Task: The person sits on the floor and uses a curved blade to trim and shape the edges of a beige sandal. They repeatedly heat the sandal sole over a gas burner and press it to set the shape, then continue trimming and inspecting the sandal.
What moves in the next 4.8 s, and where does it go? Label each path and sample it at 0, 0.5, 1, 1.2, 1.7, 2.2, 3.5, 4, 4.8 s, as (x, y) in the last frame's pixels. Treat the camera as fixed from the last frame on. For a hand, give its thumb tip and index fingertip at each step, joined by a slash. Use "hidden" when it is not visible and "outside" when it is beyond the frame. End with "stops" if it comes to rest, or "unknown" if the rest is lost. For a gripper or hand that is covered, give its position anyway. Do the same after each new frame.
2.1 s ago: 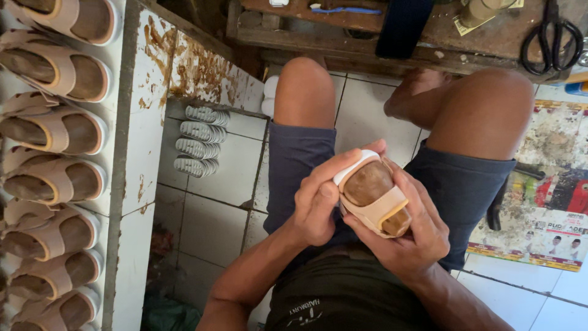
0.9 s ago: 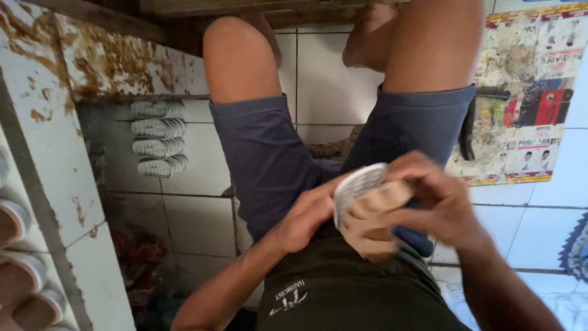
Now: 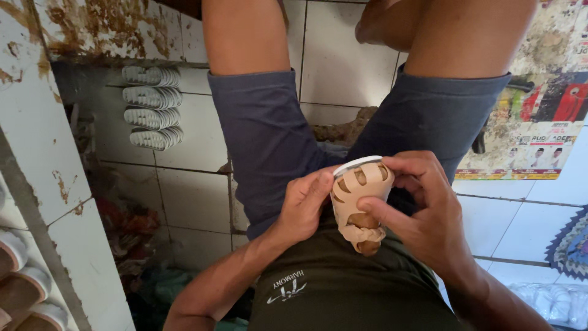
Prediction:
beige sandal with white sole on a wooden last: (361, 202) (358, 200) outside outside outside (348, 67) (356, 100) (393, 123) (346, 90)
black cobbler's hammer with curved head: (494, 96) (494, 96) (494, 96) (494, 96) (494, 96) (494, 96) (494, 96) (494, 93) (479, 59)
left hand: (326, 175)/(350, 169) (347, 198)/(353, 164) (375, 30)/outside outside outside (302, 30)/outside (364, 131)/(361, 39) (420, 182)/(411, 126) (340, 77)/(361, 38)
right hand: (365, 202)/(384, 164) (367, 203)/(380, 146) (358, 93)/(410, 19) outside outside (365, 135)/(384, 58) (405, 118)/(408, 66) (474, 92)/(499, 56) (409, 71)/(396, 54)

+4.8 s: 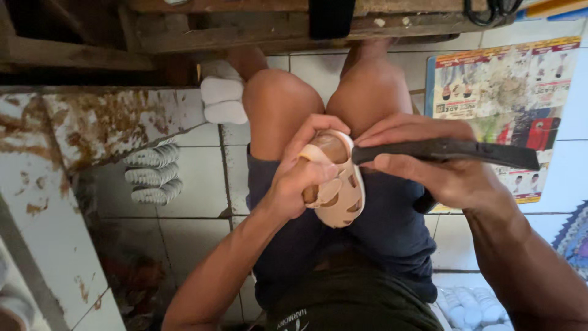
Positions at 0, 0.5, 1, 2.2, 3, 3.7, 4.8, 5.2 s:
beige sandal with white sole on a wooden last: (334, 179) (333, 180) (335, 179) (369, 277) (348, 212) (350, 206) (344, 189) (341, 188)
black cobbler's hammer with curved head: (443, 154) (444, 175) (447, 215) (467, 222) (462, 158) (459, 214) (449, 240) (452, 215)
left hand: (328, 172)/(342, 131) (309, 164)/(340, 127) (305, 157)/(333, 125) (371, 264)/(380, 225) (367, 212)/(360, 181) (351, 184)/(356, 167) (350, 176)/(345, 151) (351, 177)/(343, 151)
right hand: (386, 163)/(374, 147) (400, 190)/(381, 172) (403, 219)/(388, 198) (454, 217)/(409, 199) (416, 182)/(391, 171) (410, 221)/(393, 200) (394, 223)/(388, 202) (393, 216)/(382, 194)

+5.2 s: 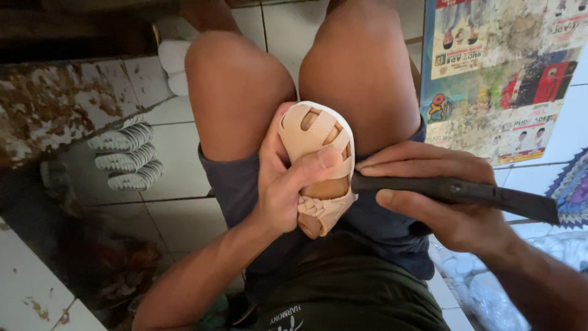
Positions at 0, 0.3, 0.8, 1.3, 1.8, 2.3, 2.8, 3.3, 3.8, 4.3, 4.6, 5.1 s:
beige sandal with white sole on a wooden last: (320, 168) (320, 168) (323, 170) (322, 172) (328, 169) (330, 179) (349, 170) (355, 170) (332, 215) (268, 128) (271, 182) (281, 198)
black cobbler's hammer with curved head: (452, 191) (457, 182) (461, 167) (477, 150) (484, 141) (475, 135) (505, 157) (520, 111) (559, 82) (510, 226) (514, 272) (511, 305)
left hand: (329, 155)/(320, 122) (329, 154)/(320, 120) (332, 154)/(325, 125) (344, 162)/(330, 131) (358, 175)/(336, 142) (352, 178)/(340, 140) (376, 190)/(351, 157) (380, 196)/(356, 154) (308, 215)/(270, 128) (287, 146)/(144, 29) (327, 192)/(95, 94) (342, 228)/(126, 101)
right hand: (382, 196)/(369, 171) (389, 186)/(377, 162) (393, 167)/(381, 139) (396, 160)/(383, 133) (401, 158)/(387, 131) (417, 158)/(389, 132) (420, 178)/(397, 153) (423, 168)/(390, 146) (464, 119)/(415, 100) (518, 221)/(442, 149) (482, 258)/(463, 176) (485, 287)/(471, 196)

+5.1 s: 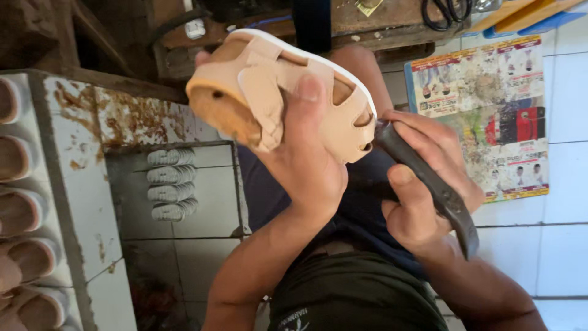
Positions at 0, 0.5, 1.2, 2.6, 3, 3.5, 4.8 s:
beige sandal with white sole on a wooden last: (283, 97) (308, 89) (300, 91) (305, 126) (313, 144) (319, 144) (318, 136)
black cobbler's hammer with curved head: (430, 184) (435, 168) (473, 179) (469, 191) (486, 185) (444, 159) (418, 130)
left hand: (304, 84)/(225, 55) (302, 68)/(316, 62) (318, 99)/(233, 52) (341, 151)/(231, 77) (364, 178)/(277, 92) (293, 130)/(301, 94) (313, 135)/(322, 103)
right hand: (399, 156)/(397, 123) (429, 163)/(392, 128) (432, 177)/(421, 133) (439, 203)/(413, 170) (427, 201)/(407, 165) (402, 167)/(384, 153) (362, 139)/(352, 128)

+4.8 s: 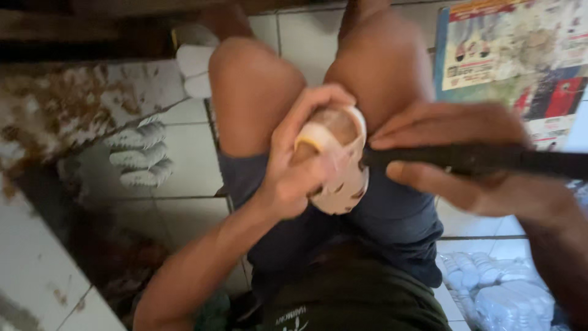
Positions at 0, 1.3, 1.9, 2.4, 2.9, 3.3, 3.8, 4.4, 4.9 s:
beige sandal with white sole on a wooden last: (334, 160) (354, 179) (409, 176) (432, 212) (386, 230) (347, 125) (339, 87) (361, 136) (308, 166)
black cobbler's hammer with curved head: (478, 160) (517, 106) (474, 115) stops
left hand: (329, 161)/(341, 102) (363, 237)/(355, 115) (439, 247)/(415, 125) (444, 266)/(462, 159) (418, 291)/(420, 200) (337, 107)/(353, 58) (335, 99)/(338, 50) (354, 171)/(351, 84) (282, 223)/(264, 90)
right hand: (396, 166)/(383, 145) (461, 103)/(449, 80) (441, 148)/(477, 93) (416, 264)/(492, 149) (382, 281)/(382, 163) (352, 185)/(368, 185) (349, 98)/(353, 26) (379, 150)/(362, 89) (411, 182)/(340, 104)

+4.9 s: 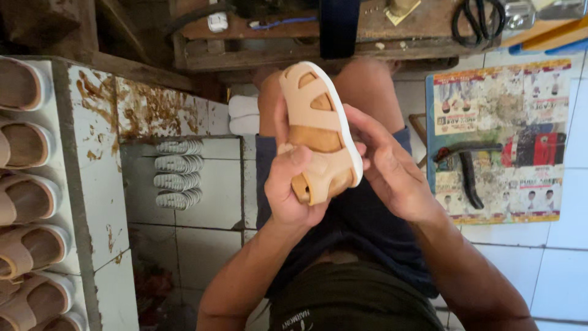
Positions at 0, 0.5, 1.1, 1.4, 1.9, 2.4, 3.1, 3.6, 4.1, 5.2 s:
beige sandal with white sole on a wooden last: (319, 134) (315, 131) (350, 172) (348, 185) (343, 196) (345, 201) (360, 200) (360, 208) (351, 190) (367, 182)
left hand: (299, 158)/(296, 93) (286, 157)/(283, 91) (375, 193)/(332, 136) (368, 210)/(332, 167) (354, 200)/(322, 174) (357, 202)/(323, 169) (356, 215)/(335, 156) (349, 217)/(334, 174) (362, 199)/(326, 151) (384, 185)/(346, 134)
right hand: (384, 144)/(343, 109) (382, 157)/(340, 113) (370, 233)/(358, 155) (371, 249)/(368, 159) (369, 259)/(362, 170) (371, 261)/(364, 173) (371, 252)/(388, 171) (375, 260)/(384, 179) (372, 252)/(376, 168) (386, 244)/(377, 168)

